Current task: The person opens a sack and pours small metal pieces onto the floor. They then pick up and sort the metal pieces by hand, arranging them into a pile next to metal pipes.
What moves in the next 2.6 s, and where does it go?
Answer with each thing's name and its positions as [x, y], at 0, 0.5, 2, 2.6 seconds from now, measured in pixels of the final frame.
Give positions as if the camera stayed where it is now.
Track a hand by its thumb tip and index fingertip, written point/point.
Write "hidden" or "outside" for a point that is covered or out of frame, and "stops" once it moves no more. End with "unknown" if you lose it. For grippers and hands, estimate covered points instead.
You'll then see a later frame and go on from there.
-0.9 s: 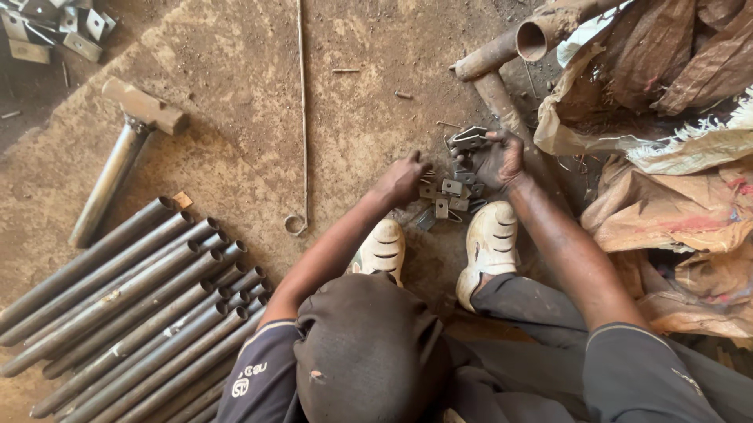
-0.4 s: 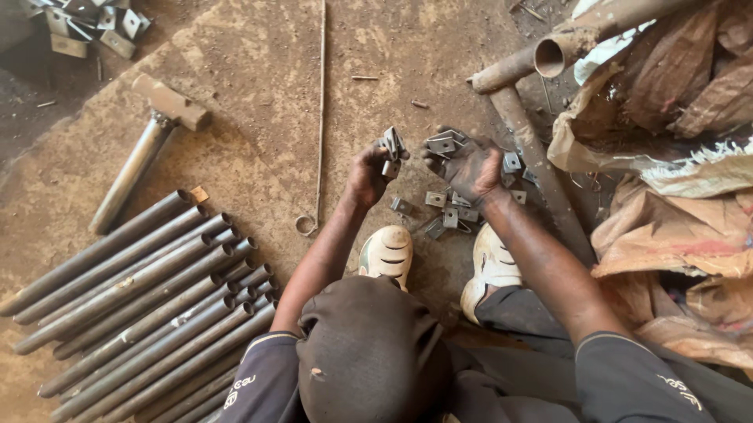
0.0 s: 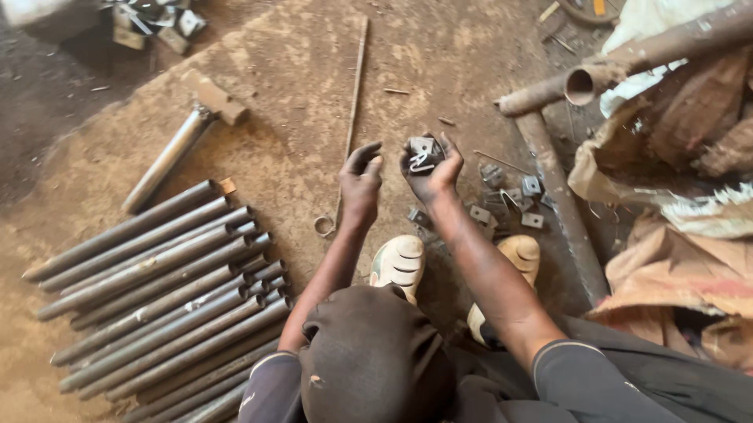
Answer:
left hand: [383, 162]/[383, 144] [412, 208]/[415, 189] [452, 265]/[471, 217] [341, 203]/[309, 173]
right hand: [447, 130]/[426, 129] [363, 74]/[349, 86] [490, 237]/[469, 197] [571, 275]/[532, 227]

